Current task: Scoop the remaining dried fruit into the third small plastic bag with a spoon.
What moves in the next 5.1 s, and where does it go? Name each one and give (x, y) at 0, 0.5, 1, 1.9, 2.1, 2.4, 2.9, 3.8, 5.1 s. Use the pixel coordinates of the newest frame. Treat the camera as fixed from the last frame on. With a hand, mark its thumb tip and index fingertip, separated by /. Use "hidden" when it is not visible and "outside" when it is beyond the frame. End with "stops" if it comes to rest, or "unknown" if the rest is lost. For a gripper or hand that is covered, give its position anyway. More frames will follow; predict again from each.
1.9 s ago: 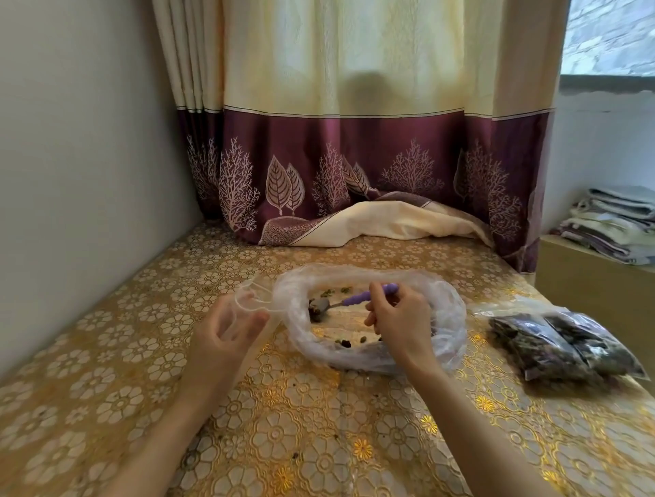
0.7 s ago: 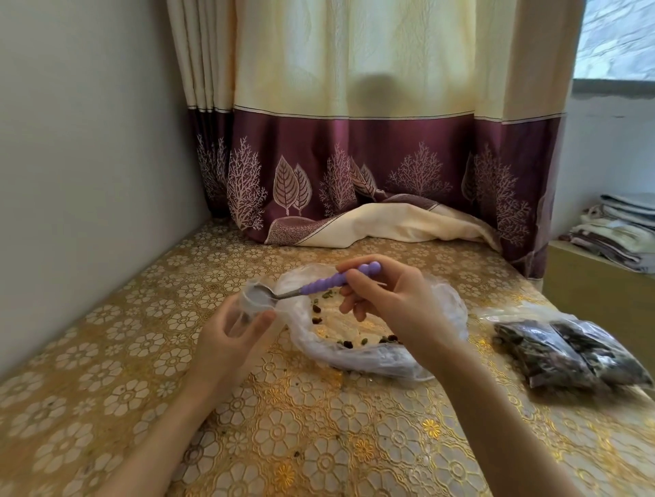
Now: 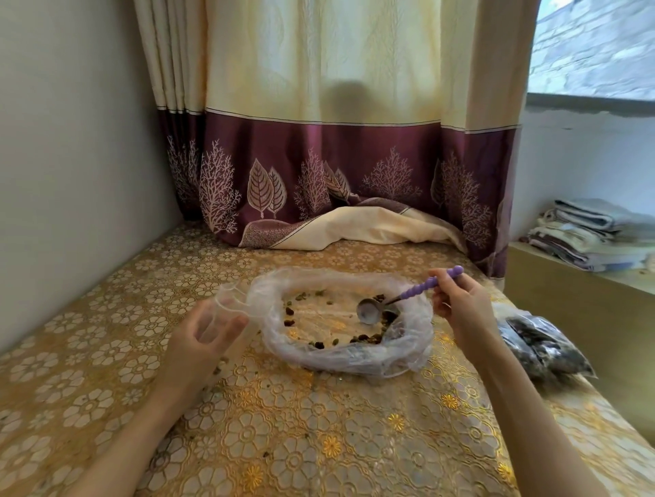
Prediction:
metal spoon with purple handle: (409, 293) (412, 312) (410, 307) (308, 298) (338, 280) (405, 291) (391, 315) (378, 283) (414, 288)
small clear zip bag: (225, 330) (228, 329) (245, 336) (255, 354) stops
left hand: (241, 319)/(239, 299) (245, 321)/(245, 302) (275, 328)/(270, 301) (290, 335)/(281, 319) (282, 331)/(275, 317) (278, 332)/(274, 312) (277, 332)/(274, 312) (286, 334)/(281, 310) (283, 333)/(277, 312)
right hand: (437, 271)/(426, 280) (442, 279)/(432, 293) (444, 279)/(431, 294) (336, 268)/(329, 281) (379, 251)/(364, 266) (443, 265)/(426, 275) (414, 278)/(402, 295) (420, 253)/(404, 270) (440, 256)/(426, 268)

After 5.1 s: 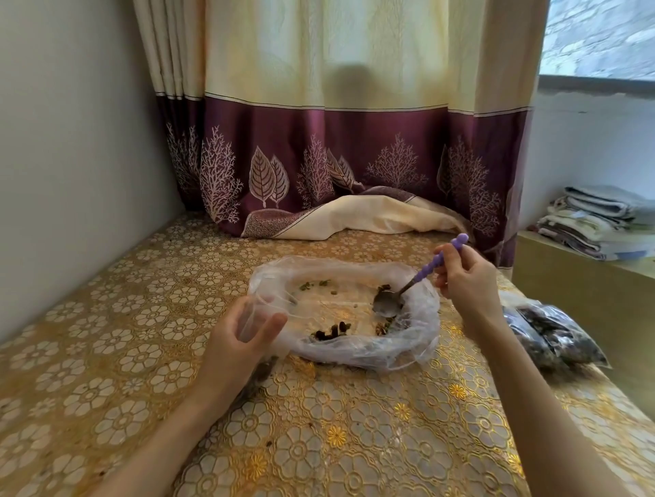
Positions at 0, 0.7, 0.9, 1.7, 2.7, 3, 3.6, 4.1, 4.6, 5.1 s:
metal spoon with purple handle: (421, 276) (412, 306) (414, 306) (321, 277) (395, 288) (373, 310) (382, 303) (366, 267) (319, 275) (374, 262)
small clear zip bag: (256, 340) (259, 341) (260, 340) (261, 344) (257, 341) (258, 341) (258, 341) (260, 342) (259, 341) (227, 324)
left hand: (285, 320)/(279, 299) (285, 322)/(280, 299) (286, 323)/(280, 298) (288, 326)/(281, 303) (282, 319)/(278, 303) (284, 319)/(278, 304) (283, 320)/(280, 304) (286, 320)/(280, 304) (285, 322)/(279, 305) (234, 286)/(237, 285)
right hand: (447, 243)/(433, 254) (435, 262)/(424, 284) (442, 273)/(431, 288) (355, 237)/(341, 261) (425, 260)/(413, 276) (401, 273)/(391, 291) (415, 276)/(403, 288) (409, 238)/(394, 254) (349, 246)/(338, 260) (414, 235)/(398, 253)

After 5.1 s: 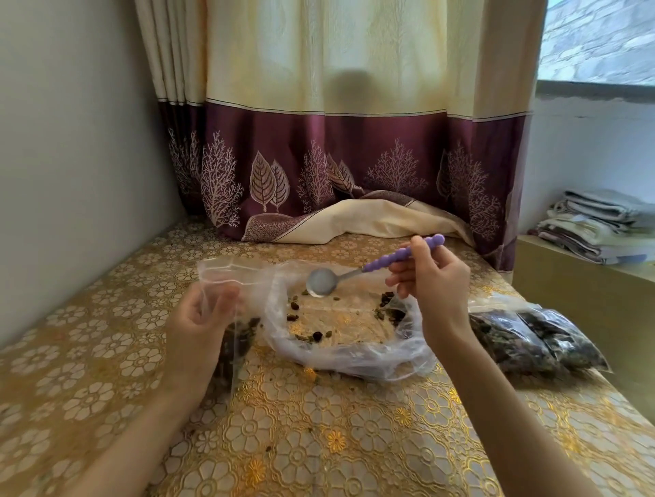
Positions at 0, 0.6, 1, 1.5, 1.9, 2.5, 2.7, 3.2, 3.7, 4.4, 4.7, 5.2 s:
metal spoon with purple handle: (374, 265) (354, 306) (350, 310) (364, 267) (326, 276) (401, 270) (416, 292) (399, 311) (399, 307) (333, 273) (323, 271) (394, 286)
small clear zip bag: (227, 328) (245, 334) (249, 335) (259, 336) stops
left hand: (233, 290)/(237, 289) (261, 316)/(255, 289) (262, 316)/(258, 293) (283, 333)/(264, 296) (280, 330)/(265, 300) stops
right hand: (413, 239)/(398, 257) (381, 274)/(370, 293) (385, 290)/(371, 302) (409, 244)/(390, 260) (362, 252)/(347, 265) (442, 244)/(425, 257) (448, 254)/(433, 268) (412, 270)/(404, 291) (427, 272)/(415, 287) (371, 243)/(358, 260) (360, 250)/(347, 260) (426, 259)/(412, 273)

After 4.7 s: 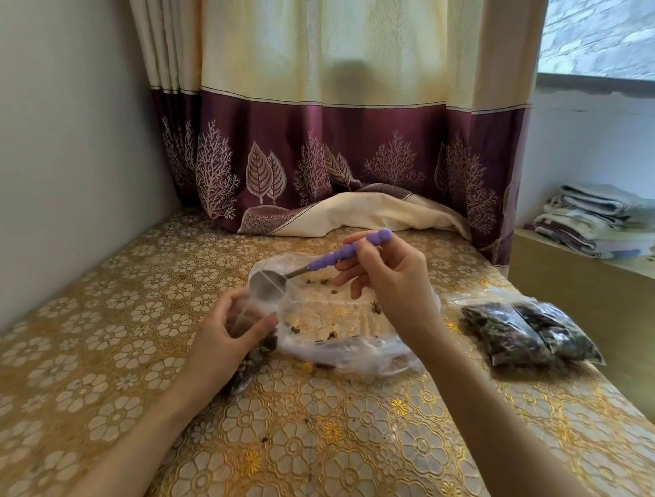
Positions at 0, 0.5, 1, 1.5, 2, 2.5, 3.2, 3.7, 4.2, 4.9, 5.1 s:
metal spoon with purple handle: (320, 262) (392, 279) (380, 299) (358, 314) (380, 277) (321, 268) (376, 258) (349, 299) (317, 301) (355, 269) (359, 249)
left hand: (279, 325)/(262, 293) (279, 325)/(263, 295) (278, 324)/(261, 295) (279, 323)/(261, 294) (278, 322)/(263, 293) (281, 324)/(264, 291) (270, 315)/(263, 304) (255, 303)/(253, 301) (258, 306)/(256, 304) stops
right hand: (358, 241)/(345, 251) (424, 251)/(410, 265) (404, 264)/(393, 281) (385, 284)/(376, 297) (418, 257)/(406, 267) (358, 237)/(344, 257) (416, 238)/(398, 252) (375, 264)/(364, 282) (334, 288)/(322, 304) (389, 260)/(376, 269) (397, 238)/(382, 250)

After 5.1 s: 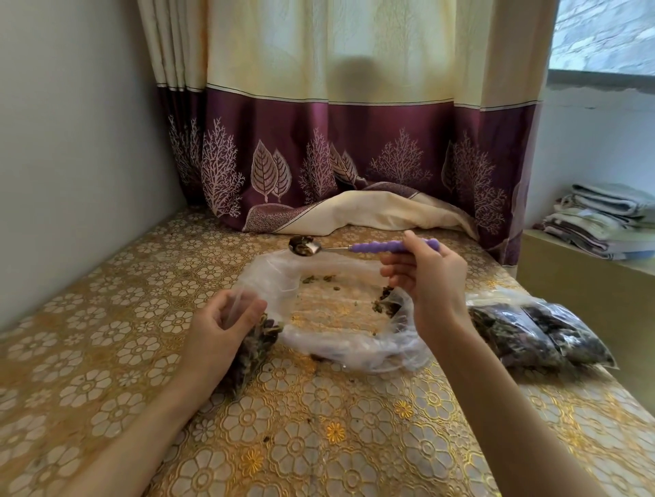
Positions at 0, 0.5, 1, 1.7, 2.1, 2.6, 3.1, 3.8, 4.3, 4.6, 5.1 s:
metal spoon with purple handle: (363, 247) (334, 254) (400, 286) (453, 310) (449, 312) (452, 315) (453, 320) (436, 329) (400, 316) (361, 305) (301, 311)
small clear zip bag: (256, 325) (258, 325) (258, 325) (282, 333) (287, 341) (315, 332) (299, 369) (267, 347) (235, 357) (232, 357) (230, 348)
large white plastic bag with rolled rim: (351, 310) (351, 310) (351, 310) (351, 310) (351, 310) (379, 297) (360, 314) (343, 324) stops
left hand: (266, 305)/(262, 297) (269, 309)/(262, 296) (268, 309)/(261, 294) (285, 323)/(296, 317) (287, 335)/(299, 311) (322, 293)/(342, 311) (305, 315)/(315, 347) (248, 292)/(295, 320) (233, 330)/(253, 319) (243, 351)/(249, 304) (263, 355)/(248, 303)
right hand: (403, 236)/(387, 248) (369, 236)/(362, 248) (439, 267)/(420, 284) (477, 273)/(469, 302) (466, 290)/(461, 311) (470, 305)/(458, 316) (479, 301)/(465, 317) (468, 322)/(449, 330) (439, 307)/(422, 317) (405, 283)/(385, 303) (335, 300)/(321, 297)

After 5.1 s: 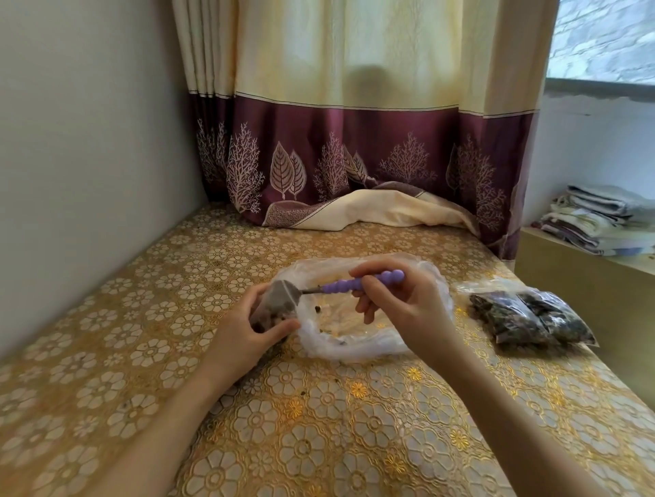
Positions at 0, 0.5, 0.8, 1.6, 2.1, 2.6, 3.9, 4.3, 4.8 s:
metal spoon with purple handle: (336, 287) (429, 291) (443, 298) (434, 295) (438, 294) (425, 294) (449, 296) (450, 306) (436, 302)
small clear zip bag: (272, 320) (279, 317) (283, 315) (294, 320) (295, 322) (291, 322) (294, 330) (298, 333) (298, 334)
left hand: (301, 324)/(284, 284) (303, 327)/(285, 287) (305, 329)/(289, 288) (309, 337)/(298, 299) (309, 341)/(302, 308) (308, 339)/(297, 306) (312, 331)/(302, 319) (313, 337)/(308, 331) (314, 337)/(307, 332)
right hand: (362, 279)/(352, 276) (460, 274)/(448, 288) (470, 279)/(454, 297) (446, 283)/(440, 293) (453, 290)/(443, 294) (453, 291)/(446, 296) (478, 276)/(463, 294) (465, 282)/(464, 303) (444, 289)/(449, 306)

